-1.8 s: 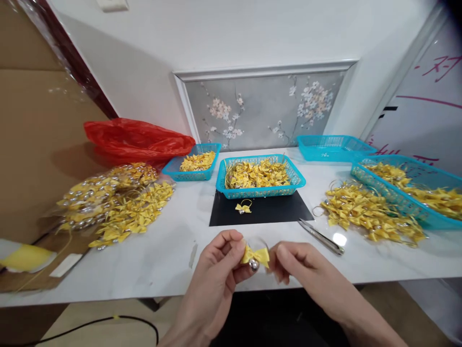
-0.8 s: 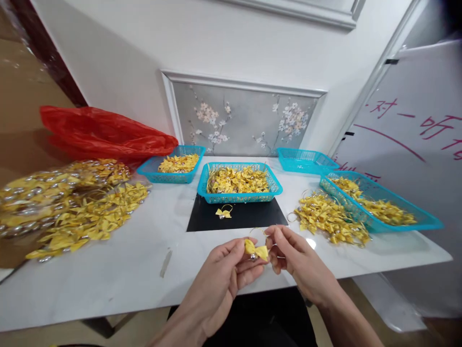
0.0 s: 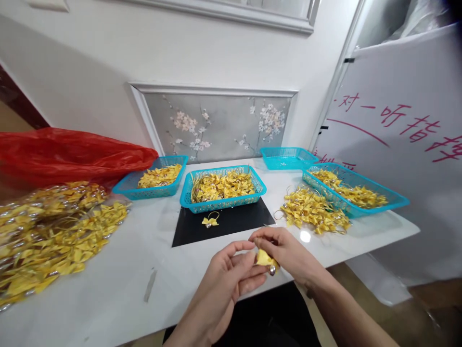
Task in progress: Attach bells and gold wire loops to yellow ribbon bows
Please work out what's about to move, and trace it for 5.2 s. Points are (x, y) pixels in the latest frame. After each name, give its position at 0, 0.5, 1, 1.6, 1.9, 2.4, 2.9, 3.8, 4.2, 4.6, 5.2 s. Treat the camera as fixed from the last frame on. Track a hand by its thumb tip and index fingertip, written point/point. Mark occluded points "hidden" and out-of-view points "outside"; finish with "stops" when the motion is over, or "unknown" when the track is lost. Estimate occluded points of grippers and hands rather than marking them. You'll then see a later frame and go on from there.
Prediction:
yellow bow with bell and gold loop: (266, 260) (261, 264) (285, 220) hidden hidden hidden hidden hidden hidden hidden hidden
yellow bow with bell and gold loop: hidden hidden hidden hidden hidden hidden (219, 230) (234, 260) (229, 271) (222, 263) (226, 265)
left hand: (257, 247)/(257, 247) (262, 253)/(253, 262) (249, 243)/(248, 249) (249, 258)/(250, 267) (231, 250)/(236, 259) (213, 245)/(221, 256) (209, 252)/(203, 227) (233, 262)/(234, 270) (227, 261)/(225, 261) (219, 252)/(216, 266) (226, 259)/(223, 269)
right hand: (253, 239)/(249, 243) (261, 250)/(249, 237) (289, 222)/(284, 209) (306, 197)/(306, 190) (292, 189)/(287, 184) (232, 183)/(232, 178) (219, 203)/(220, 208) (235, 251)/(236, 261) (229, 259)/(234, 273) (226, 263)/(231, 273) (230, 259)/(232, 274)

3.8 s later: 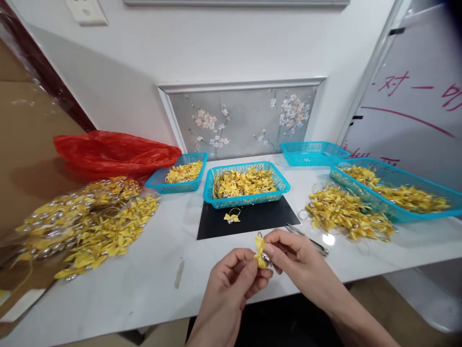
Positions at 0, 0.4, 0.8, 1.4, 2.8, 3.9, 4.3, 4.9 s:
yellow bow with bell and gold loop: (261, 254) (256, 265) (249, 256) (252, 259) hidden hidden hidden hidden
yellow bow with bell and gold loop: hidden hidden hidden hidden hidden (248, 200) (255, 255) (250, 251)
left hand: (261, 256)/(262, 265) (254, 255)/(251, 255) (245, 246)/(243, 258) (252, 253)/(250, 263) (252, 251)/(254, 256) (234, 245)/(238, 243) (245, 249)/(247, 235) (241, 248)/(242, 252)
right hand: (262, 246)/(263, 256) (255, 253)/(260, 268) (253, 257)/(257, 267) (256, 253)/(258, 268) (341, 185)/(338, 190) (249, 182)/(251, 190) (250, 235)/(253, 239) (263, 247)/(260, 249)

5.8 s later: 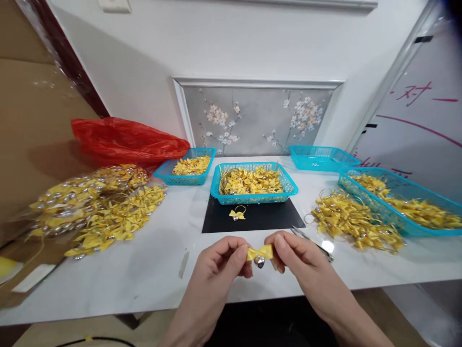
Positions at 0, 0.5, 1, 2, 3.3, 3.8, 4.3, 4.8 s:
yellow bow with bell and gold loop: hidden hidden hidden (250, 222) (256, 239) (254, 246) (253, 253) (260, 263)
left hand: (250, 244)/(253, 258) (246, 236)/(249, 236) (243, 241)/(246, 241) (245, 216)/(245, 214) (251, 235)/(251, 250) (251, 235)/(249, 252) (248, 237)/(247, 248) (251, 266)/(259, 257)
right hand: (272, 238)/(268, 260) (340, 200)/(337, 202) (262, 182)/(262, 178) (259, 207)/(261, 214) (261, 240)/(264, 238) (271, 237)/(263, 242) (276, 239)/(265, 237) (278, 259)/(266, 270)

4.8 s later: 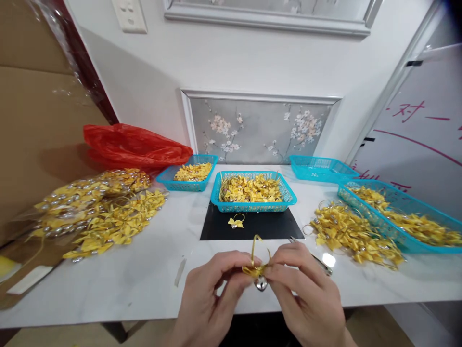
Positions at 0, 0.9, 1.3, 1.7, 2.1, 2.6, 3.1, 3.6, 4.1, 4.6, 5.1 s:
yellow bow with bell and gold loop: (258, 273) (256, 263) (258, 270) (260, 273) (262, 277) (258, 274) (262, 273) (260, 272) (256, 252) (259, 260) (264, 261)
left hand: (248, 275)/(256, 266) (249, 261)/(251, 262) (257, 272)/(252, 282) (246, 247)/(246, 247) (242, 242)/(244, 241) (238, 238)/(241, 242) (231, 248)/(235, 248) (255, 257)/(258, 278) (248, 248)/(254, 265) (251, 254)/(256, 265) (261, 260)/(262, 273)
right hand: (276, 269)/(263, 280) (271, 267)/(264, 261) (269, 264)/(269, 272) (270, 265)/(270, 275) (274, 268)/(275, 280) (271, 269)/(270, 281) (274, 267)/(275, 279) (268, 263)/(270, 274) (257, 270)/(252, 282) (262, 269)/(266, 290) (260, 269)/(259, 293)

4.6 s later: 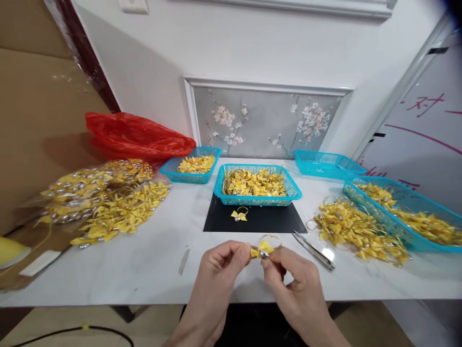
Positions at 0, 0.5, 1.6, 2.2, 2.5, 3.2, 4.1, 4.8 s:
yellow bow with bell and gold loop: (263, 252) (268, 252) (267, 259) (268, 264) (268, 265) (258, 253) (264, 270) (267, 257)
left hand: (255, 245)/(260, 256) (265, 251)/(265, 264) (262, 247)/(261, 266) (271, 251)/(264, 262) (275, 261)/(267, 265) (257, 237)/(254, 254) (266, 255)/(261, 255) (267, 248)/(263, 265)
right hand: (265, 260)/(269, 280) (263, 260)/(262, 282) (280, 245)/(276, 253) (268, 249)/(268, 260) (270, 254)/(266, 257) (277, 257)/(271, 258) (273, 253)/(273, 268) (276, 246)/(279, 263)

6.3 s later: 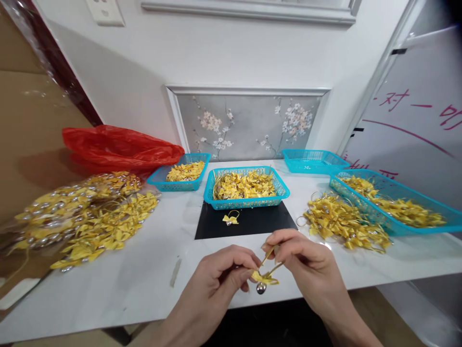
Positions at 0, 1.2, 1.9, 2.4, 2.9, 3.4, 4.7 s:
yellow bow with bell and gold loop: (263, 280) (263, 276) (258, 278) (258, 282) (256, 287) (249, 279) (254, 269)
left hand: (252, 266)/(260, 281) (247, 285)/(258, 275) (247, 274)/(261, 279) (247, 274)/(261, 286) (260, 277)/(257, 288) (246, 274)/(244, 281) (250, 264)/(250, 274)
right hand: (279, 251)/(276, 267) (265, 265)/(266, 261) (261, 275)/(257, 281) (257, 274)/(260, 283) (254, 286)/(255, 294) (271, 268)/(271, 250) (263, 263)/(261, 269)

